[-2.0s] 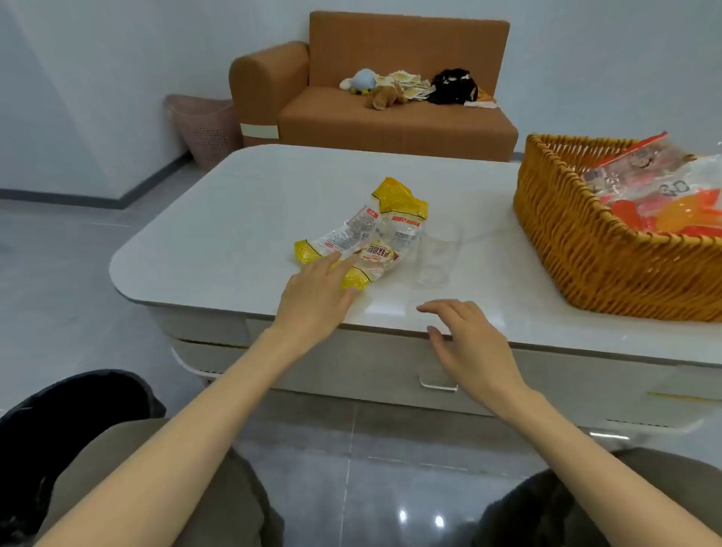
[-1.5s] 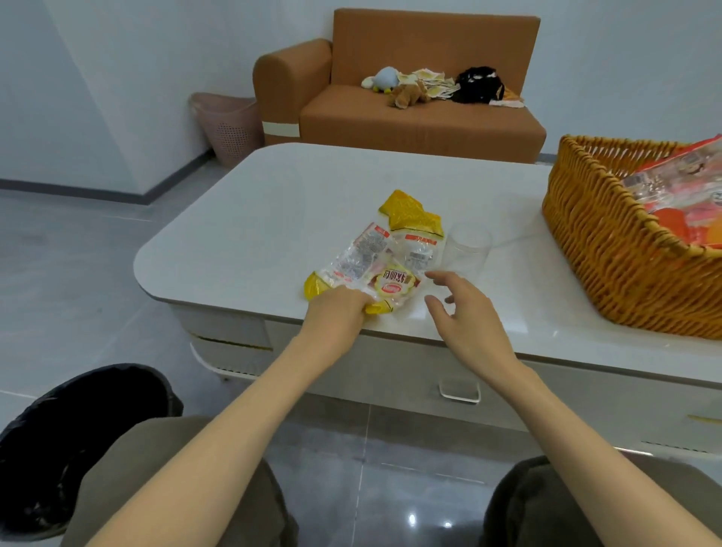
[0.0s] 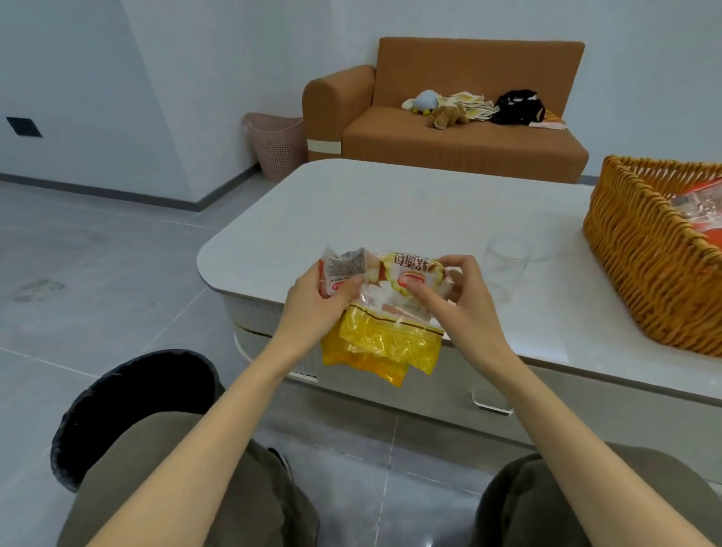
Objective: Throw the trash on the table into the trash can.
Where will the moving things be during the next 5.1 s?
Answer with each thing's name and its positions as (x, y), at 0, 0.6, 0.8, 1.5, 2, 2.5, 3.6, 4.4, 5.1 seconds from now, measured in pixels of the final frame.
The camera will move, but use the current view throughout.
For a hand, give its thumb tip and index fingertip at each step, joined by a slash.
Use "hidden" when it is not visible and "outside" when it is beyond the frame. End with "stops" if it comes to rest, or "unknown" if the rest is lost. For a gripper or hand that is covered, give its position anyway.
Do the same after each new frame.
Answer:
yellow and clear snack wrappers: (381, 314) (394, 309) (399, 320) (390, 298) (249, 290) (139, 399) (193, 479) hidden hidden
left hand: (360, 274)/(355, 264) (369, 323)/(390, 273) (383, 341)/(407, 286) (378, 296)/(370, 245) (237, 296)/(224, 254) (123, 401)/(101, 383) (207, 427)/(208, 404) (391, 306)/(396, 285) (414, 312)/(412, 295)
right hand: (404, 286)/(431, 266) (410, 288)/(411, 293) (414, 285)/(402, 306) (414, 269)/(403, 269) (283, 254)/(281, 236) (204, 410)/(190, 396) (262, 445)/(245, 437) (480, 307)/(463, 290) (484, 266)/(492, 236)

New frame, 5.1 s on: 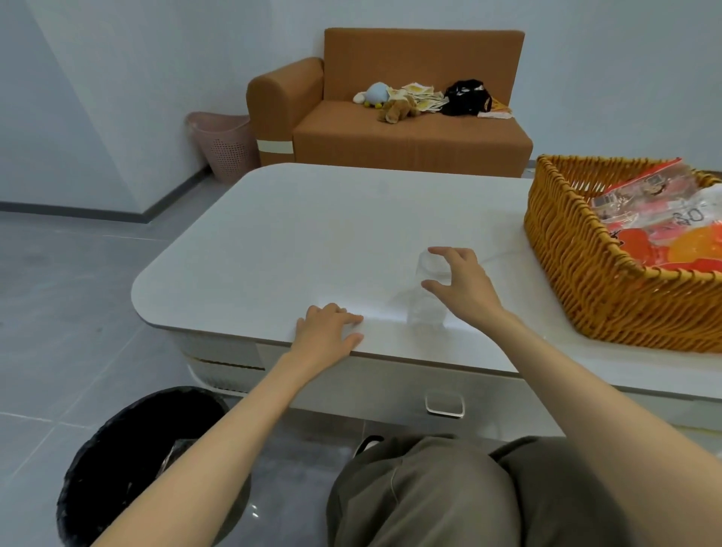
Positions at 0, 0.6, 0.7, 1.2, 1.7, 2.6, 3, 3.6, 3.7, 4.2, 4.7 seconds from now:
clear plastic cup: (433, 276) (279, 345) (251, 362) (162, 460) (190, 482) hidden hidden hidden hidden hidden hidden
red and clear snack bag: (660, 220) (660, 220) (660, 220) (660, 220) (660, 220) (660, 220) (660, 220) (660, 220) (660, 220) (650, 214) (657, 121)
left hand: (360, 330)/(359, 311) (291, 373)/(273, 311) (263, 392)/(246, 327) (170, 476)/(140, 433) (198, 484)/(175, 455) (257, 330)/(265, 291) (480, 237)/(490, 194) (652, 251)/(634, 226) (650, 250)/(631, 229) (646, 251)/(617, 224) (700, 183)/(658, 2)
right hand: (424, 280)/(430, 249) (285, 345)/(282, 301) (263, 362)/(257, 324) (214, 484)/(193, 463) (229, 483)/(210, 469) (318, 338)/(296, 314) (577, 255)/(560, 217) (699, 282)/(679, 265) (719, 263)/(701, 246) (693, 240)/(701, 239) outside

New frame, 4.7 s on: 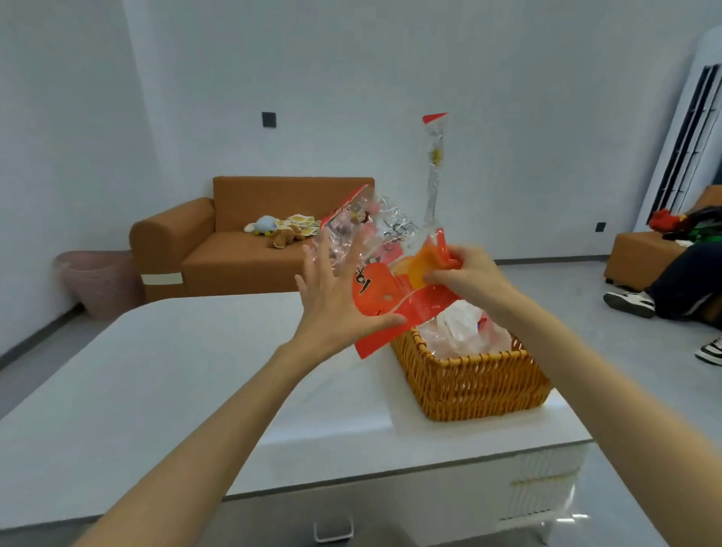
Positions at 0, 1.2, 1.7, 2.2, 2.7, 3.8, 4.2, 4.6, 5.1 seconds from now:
red and clear snack bag: (389, 276) (127, 458) outside outside outside outside outside stops
left hand: (410, 315)/(358, 224) (128, 453)/(110, 427) outside/(48, 540) outside outside outside outside (196, 445)/(207, 407) (410, 349)/(408, 324)
right hand: (422, 274)/(418, 262) (145, 447)/(139, 402) (72, 517)/(92, 459) outside outside outside outside (276, 411)/(262, 394) (463, 363)/(454, 349)

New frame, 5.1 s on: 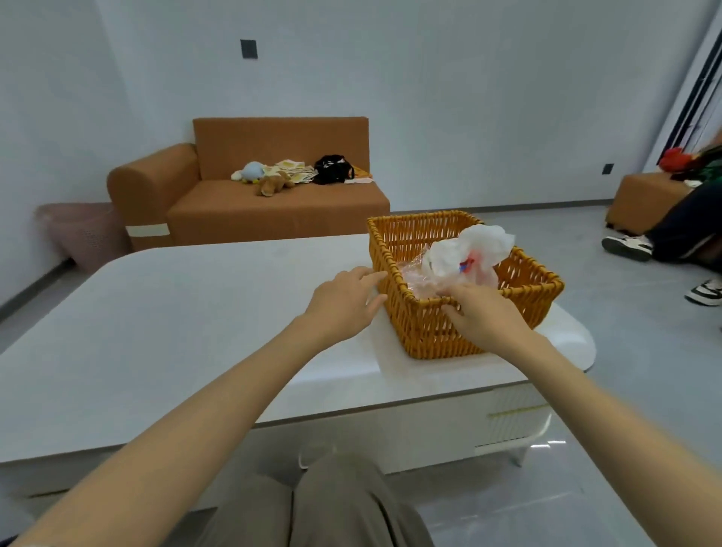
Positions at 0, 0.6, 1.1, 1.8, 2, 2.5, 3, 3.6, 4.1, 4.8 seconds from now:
white plastic bag: (468, 257) (469, 252) (460, 234) (202, 324) (140, 388) (7, 456) (90, 389) (43, 463) outside outside
left hand: (387, 289)/(387, 264) (412, 294)/(415, 280) (400, 293)/(406, 266) (200, 276)/(174, 204) (143, 333)/(124, 275) (2, 358)/outside (33, 502)/outside (4, 470)/(18, 413) outside outside
right hand: (443, 303)/(435, 289) (427, 279)/(438, 243) (450, 233)/(441, 223) (248, 262)/(227, 266) (191, 315)/(168, 322) outside/(24, 341) (107, 358)/(103, 353) (56, 427)/(67, 438) (10, 487)/outside outside

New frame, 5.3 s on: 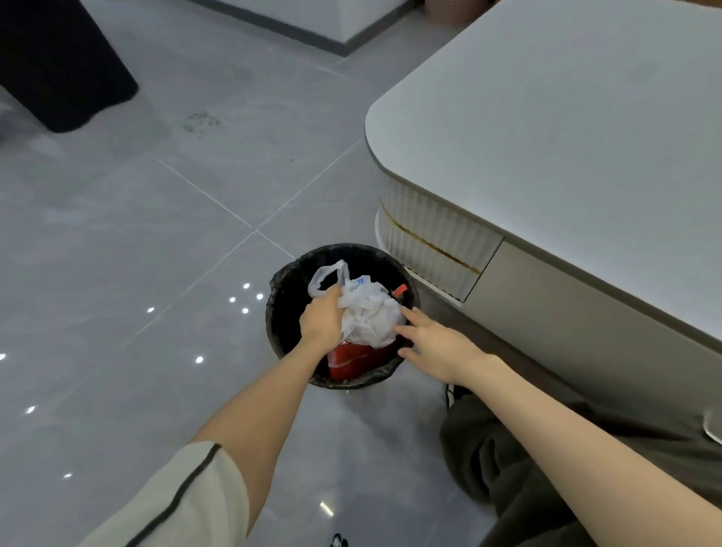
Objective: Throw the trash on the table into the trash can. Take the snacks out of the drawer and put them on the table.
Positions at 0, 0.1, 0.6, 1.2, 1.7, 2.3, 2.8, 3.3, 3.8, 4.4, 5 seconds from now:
white plastic bag: (363, 309) (366, 311) (353, 328) (366, 333) stops
white drawer with metal handle: (688, 395) (688, 395) (688, 395) (688, 395) (688, 395) (688, 395) outside outside outside stops
white and yellow C2 biscuit box: hidden hidden hidden hidden hidden hidden hidden hidden outside (678, 463) outside
left hand: (342, 302)/(342, 284) (343, 309)/(343, 285) (330, 350)/(331, 328) (351, 303)/(344, 289) (577, 253)/(572, 207) outside (705, 431)/outside outside (697, 439)/(684, 410) (664, 482)/(656, 422) outside
right hand: (398, 344)/(392, 318) (398, 340)/(394, 320) (398, 341)/(389, 318) (413, 312)/(397, 293) (713, 309)/(676, 261) outside outside outside/(707, 467) outside (702, 500)/outside outside

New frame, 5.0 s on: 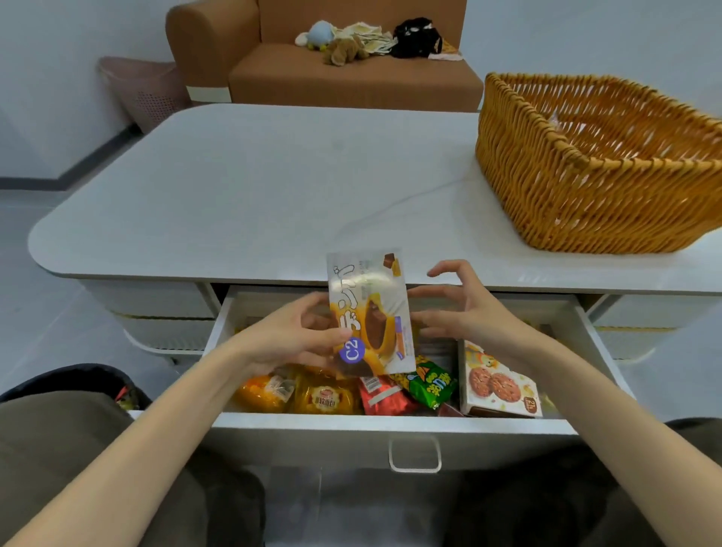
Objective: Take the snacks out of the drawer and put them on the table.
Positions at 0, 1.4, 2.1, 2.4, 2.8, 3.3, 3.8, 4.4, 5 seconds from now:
white and yellow C2 biscuit box: (370, 314) (310, 244) (287, 241) (297, 230) (314, 193) (332, 195) stops
white box with round cookie pictures: (500, 381) (407, 261) (304, 206) (330, 195) (340, 161) (345, 167) stops
green and yellow snack packet: (429, 382) (429, 382) (429, 382) (429, 382) (429, 382) (429, 382) (429, 382) (390, 337) (390, 353)
yellow wrapped cakes: (326, 395) (326, 395) (326, 395) (326, 395) (326, 395) (326, 395) (326, 395) (322, 387) (322, 375)
left hand: (355, 335)/(346, 299) (309, 274)/(290, 243) (264, 279)/(261, 240) (272, 280)/(271, 244) (273, 266)/(272, 230) (300, 323)/(301, 302) (315, 412)/(328, 377) (306, 393)/(322, 363) (312, 378)/(323, 351)
right hand: (418, 317)/(424, 278) (396, 277)/(400, 239) (311, 233)/(298, 211) (339, 262)/(320, 245) (345, 199)/(326, 176) (368, 347)/(354, 337) (407, 403)/(398, 347) (391, 362)/(392, 312) (377, 374)/(404, 325)

